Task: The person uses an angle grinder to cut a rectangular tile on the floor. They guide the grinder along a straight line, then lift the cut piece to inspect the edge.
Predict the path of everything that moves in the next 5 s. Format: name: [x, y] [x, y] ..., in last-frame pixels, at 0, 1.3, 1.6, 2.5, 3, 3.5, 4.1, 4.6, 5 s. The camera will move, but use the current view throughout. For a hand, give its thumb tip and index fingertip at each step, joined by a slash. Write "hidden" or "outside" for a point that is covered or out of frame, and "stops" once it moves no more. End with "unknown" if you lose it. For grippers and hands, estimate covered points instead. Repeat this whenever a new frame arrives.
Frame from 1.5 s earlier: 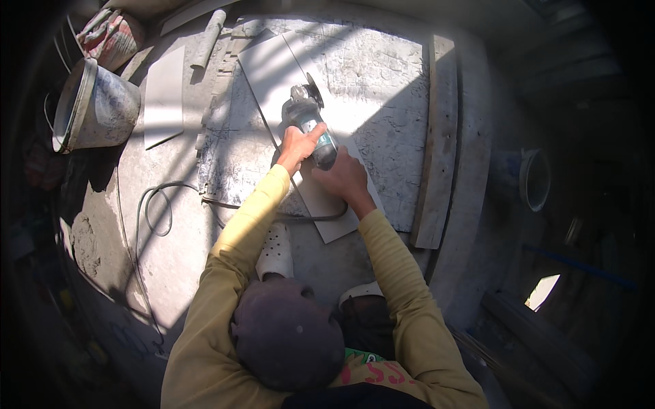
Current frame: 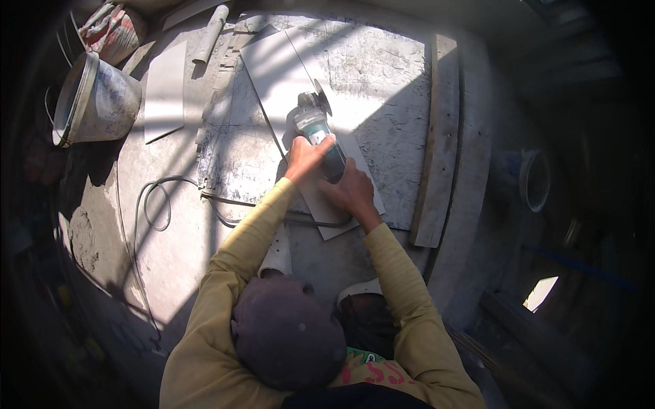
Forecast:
teal corded angle grinder: [318, 134] [315, 125] [318, 133] [321, 141] [316, 128] [320, 141] [325, 151] [320, 139] [318, 135]
left hand: [333, 137]/[322, 151] [327, 129]/[318, 144] [330, 135]/[320, 148] [335, 147]/[326, 157] [329, 132]/[321, 146] [335, 146]/[325, 157] [340, 158]/[333, 165] [334, 144]/[324, 157] [330, 138]/[319, 152]
right hand: [322, 184]/[345, 168] [317, 174]/[342, 160] [322, 181]/[344, 165] [325, 192]/[347, 178] [320, 179]/[344, 164] [325, 191]/[347, 176] [328, 200]/[350, 184] [323, 190]/[345, 176] [320, 184]/[344, 170]

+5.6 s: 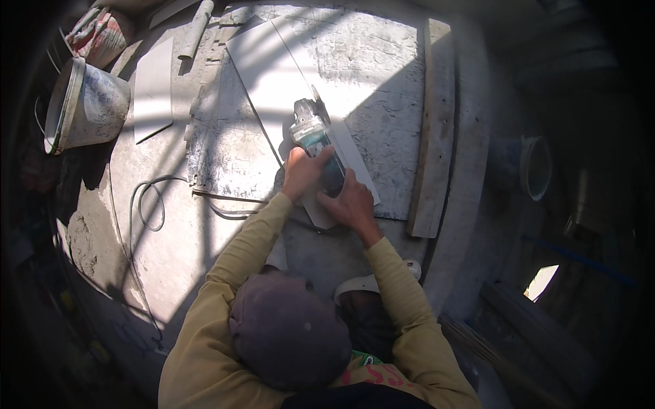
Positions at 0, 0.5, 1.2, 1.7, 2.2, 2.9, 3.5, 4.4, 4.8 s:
teal corded angle grinder: [316, 144] [315, 142] [312, 133] [314, 139] [312, 131] [312, 133] [286, 130] [233, 158] [223, 166]
long white scored tile: [300, 118] [300, 118] [300, 118] [300, 118] [300, 118] [300, 118] [300, 118] [313, 114] [302, 99]
left hand: [332, 151]/[319, 159] [332, 148]/[320, 157] [327, 136]/[318, 148] [330, 144]/[323, 155] [326, 134]/[317, 146] [328, 137]/[320, 149] [298, 129]/[295, 137] [237, 158]/[239, 147] [227, 164]/[237, 166]
right hand: [320, 195]/[343, 177] [321, 193]/[344, 176] [319, 185]/[341, 167] [320, 191]/[343, 173] [318, 182]/[340, 165] [320, 185]/[341, 170] [339, 168]/[364, 145] [377, 198]/[370, 200] [352, 199]/[356, 194]

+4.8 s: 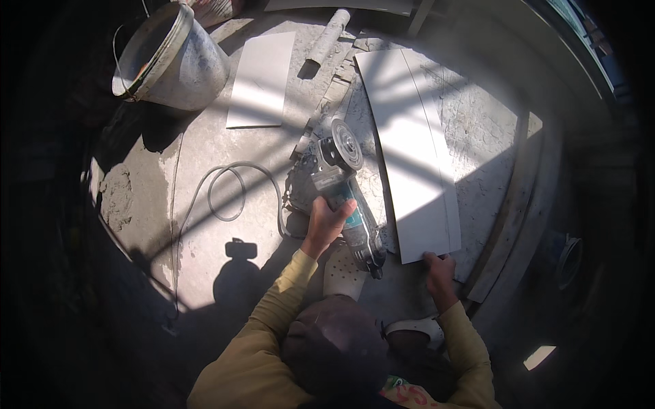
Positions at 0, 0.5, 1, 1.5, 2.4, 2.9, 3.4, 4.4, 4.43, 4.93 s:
teal corded angle grinder: [343, 197] [349, 193] [356, 192] [360, 183] [434, 174] [418, 126] [411, 117] stops
long white scored tile: [414, 151] [409, 130] [403, 118] stops
left hand: [353, 200]/[353, 201] [357, 195]/[354, 187] [363, 196]/[360, 195] [369, 188]/[363, 171] [451, 185]/[438, 182] [430, 128]/[421, 130] [421, 118]/[410, 122] [416, 121]/[404, 124] stops
right hand: [427, 253]/[430, 249] [423, 221]/[423, 220] [424, 190]/[422, 196] [473, 218]/[481, 208] [420, 228]/[444, 208] [412, 179]/[432, 168] [404, 166]/[424, 156] stops

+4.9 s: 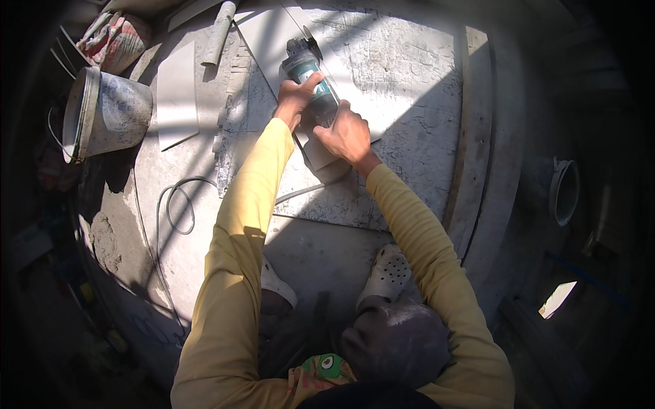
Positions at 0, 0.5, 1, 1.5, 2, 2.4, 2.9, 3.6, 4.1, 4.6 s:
teal corded angle grinder: [309, 78] [307, 72] [309, 77] [315, 87] [310, 78] [305, 70] [312, 80] [307, 74] [314, 85] [319, 92]
left hand: [320, 75]/[315, 83] [319, 68]/[313, 76] [321, 73]/[314, 83] [328, 83]/[317, 96] [322, 74]/[315, 83] [319, 63]/[313, 75] [324, 76]/[317, 86] [321, 69]/[315, 79] [327, 81]/[318, 94] [333, 88]/[318, 101]
right hand: [320, 128]/[342, 113] [317, 123]/[341, 108] [319, 129]/[342, 112] [325, 138]/[346, 123] [320, 129]/[343, 113] [314, 120]/[339, 105] [322, 131]/[345, 116] [317, 124]/[341, 109] [325, 137]/[346, 122] [329, 144]/[350, 131]

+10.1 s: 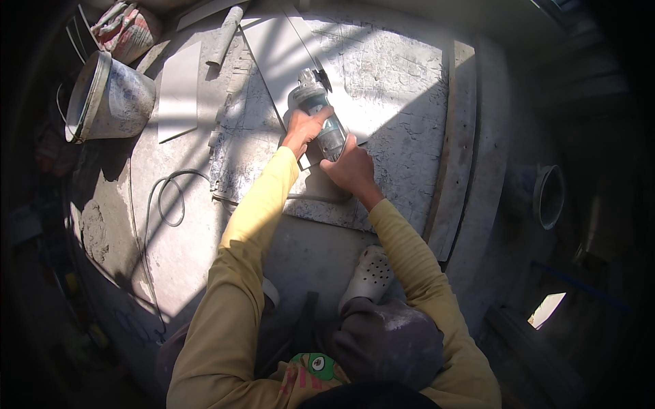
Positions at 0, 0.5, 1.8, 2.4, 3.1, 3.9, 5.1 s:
teal corded angle grinder: [318, 110] [312, 95] [313, 98] [317, 106] [322, 117] [318, 110] [317, 107]
left hand: [332, 110]/[323, 114] [323, 93]/[310, 103] [326, 95]/[314, 104] [331, 104]/[319, 108] [334, 116]/[325, 128] [331, 108]/[322, 117] [329, 105]/[318, 115]
right hand: [325, 163]/[345, 146] [318, 143]/[339, 132] [320, 147]/[340, 136] [322, 158]/[343, 143] [328, 169]/[349, 152] [325, 161]/[347, 146] [324, 159]/[345, 145]

